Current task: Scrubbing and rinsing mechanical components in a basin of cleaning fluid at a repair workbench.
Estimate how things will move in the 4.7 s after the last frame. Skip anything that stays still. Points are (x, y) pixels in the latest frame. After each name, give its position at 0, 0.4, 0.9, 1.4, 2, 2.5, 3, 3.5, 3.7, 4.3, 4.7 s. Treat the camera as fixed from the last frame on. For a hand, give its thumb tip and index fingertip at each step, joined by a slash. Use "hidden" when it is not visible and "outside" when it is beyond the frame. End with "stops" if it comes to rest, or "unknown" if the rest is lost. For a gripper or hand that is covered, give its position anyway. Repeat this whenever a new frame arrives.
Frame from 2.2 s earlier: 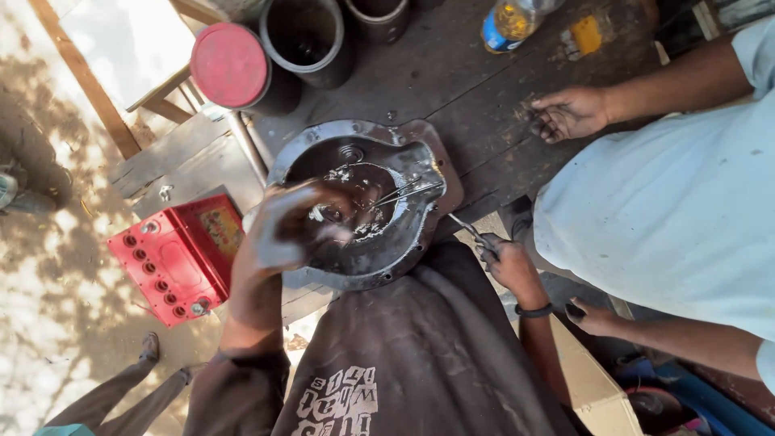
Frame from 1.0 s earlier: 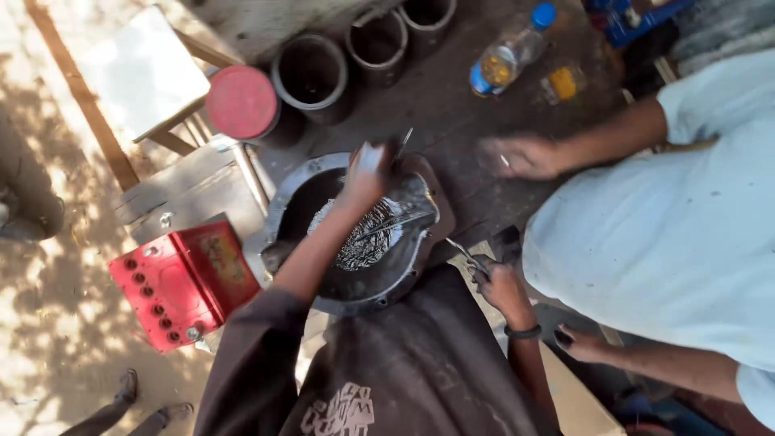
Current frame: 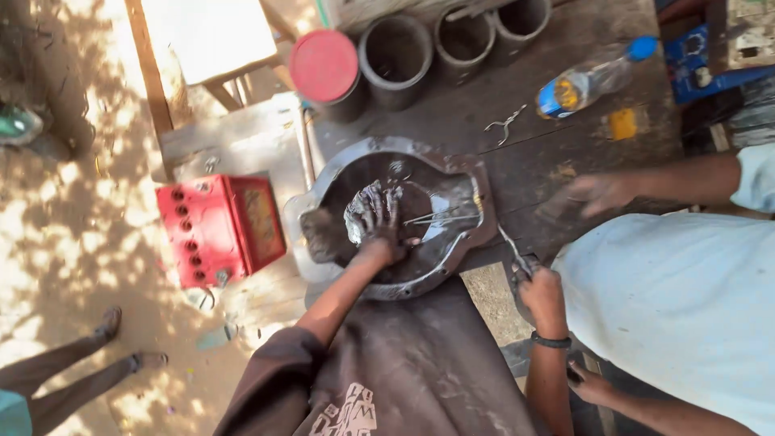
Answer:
toothbrush: (517, 253) (492, 278) (462, 258) (455, 230) (450, 228) (466, 262) (454, 277) (461, 274) (455, 273) (446, 264) (457, 267)
bunch of thin metal rods: (438, 218) (438, 218) (438, 218) (438, 218) (438, 218) (438, 218) (438, 218) (438, 218) (418, 235) (437, 224) (424, 225)
left hand: (415, 237)/(396, 198) (394, 246)/(397, 213) (387, 126)/(383, 111) (388, 71)/(383, 66) (379, 66)/(375, 57) (409, 215)/(391, 188) (418, 240)/(401, 208) (395, 255)/(397, 243) (389, 255)/(385, 238) (433, 252)/(436, 221) (409, 260)/(413, 245)
right hand: (518, 272)/(522, 268) (486, 294)/(496, 287) (469, 289)/(475, 275) (463, 252)/(465, 243) (460, 250)/(461, 240) (472, 283)/(476, 270) (461, 305)/(464, 290) (466, 299)/(469, 285) (461, 295)/(463, 284) (451, 289)/(456, 278) (460, 294)/(465, 281)

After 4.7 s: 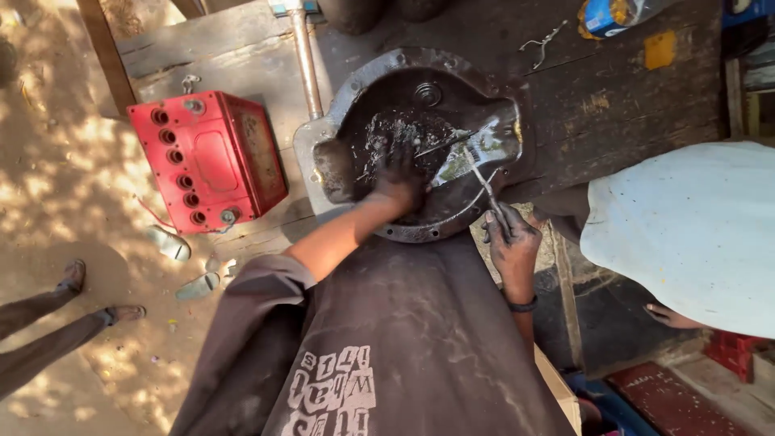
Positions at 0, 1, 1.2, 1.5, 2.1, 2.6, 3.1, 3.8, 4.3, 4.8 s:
toothbrush: (487, 188) (424, 195) (425, 189) (449, 183) (430, 180) (437, 187) (468, 171) (395, 197) (400, 188) (400, 186)
bunch of thin metal rods: (438, 145) (424, 146) (421, 148) (424, 148) (431, 146) (431, 161) (418, 168) (406, 155) stops
left hand: (421, 185)/(424, 169) (396, 184)/(398, 170) (396, 179)/(399, 176) (385, 180)/(394, 180) (397, 198)/(409, 179) (397, 219)/(412, 182) (394, 190)/(396, 181) (349, 151)/(382, 153) stops
right hand: (490, 216)/(494, 203) (447, 213)/(448, 197) (451, 206)/(450, 192) (455, 207)/(460, 209) (458, 205)/(461, 205) (459, 210)/(464, 210) (477, 199)/(481, 188) (419, 216)/(412, 194) (407, 215)/(404, 194) (407, 214)/(406, 197)

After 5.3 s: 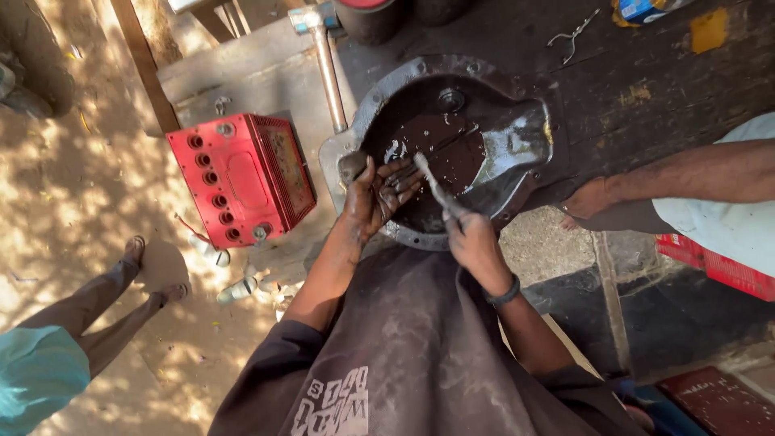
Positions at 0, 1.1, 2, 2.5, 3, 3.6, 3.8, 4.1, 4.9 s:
toothbrush: (440, 191) (476, 171) (491, 177) (495, 168) (465, 166) (487, 157) (461, 182) (446, 198) (540, 207)
bunch of thin metal rods: (442, 148) (424, 155) (429, 178) (423, 165) (406, 175) (400, 177) (404, 178) (407, 187) (423, 193)
left hand: (366, 154)/(409, 159) (396, 177)/(406, 169) (404, 193)/(414, 192) (381, 197)/(391, 189) (372, 200)/(385, 204) (368, 203)/(378, 202) (378, 223)/(389, 209) (384, 229)/(396, 215) (405, 231)/(417, 215)
right hand: (437, 218)/(436, 203) (471, 203)/(476, 210) (503, 199)/(500, 185) (503, 185)/(504, 176) (472, 193)/(475, 191) (497, 190)/(498, 172) (482, 218)/(481, 205) (469, 226)/(468, 215) (500, 243)/(500, 217)

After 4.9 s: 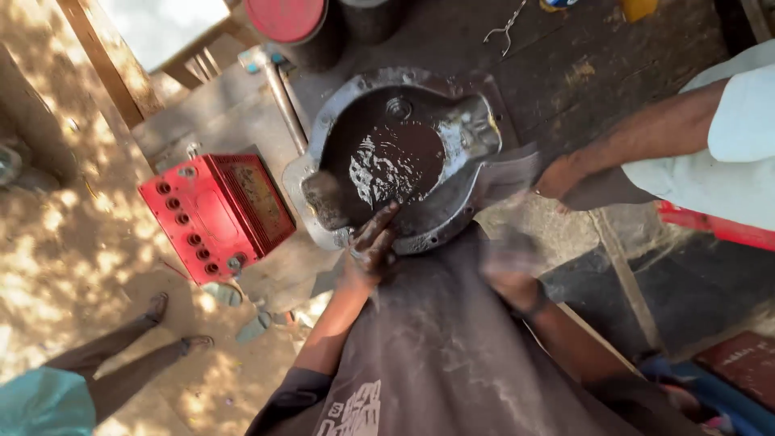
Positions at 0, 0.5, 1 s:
toothbrush: (509, 200) (507, 188) (492, 188)
bunch of thin metal rods: (397, 205) (374, 193) (382, 235)
left hand: (387, 243)/(394, 226) (364, 242)/(374, 223) (352, 295)/(367, 269)
right hand: (476, 241)/(474, 215) (489, 223)/(493, 200) (500, 215)/(507, 196)

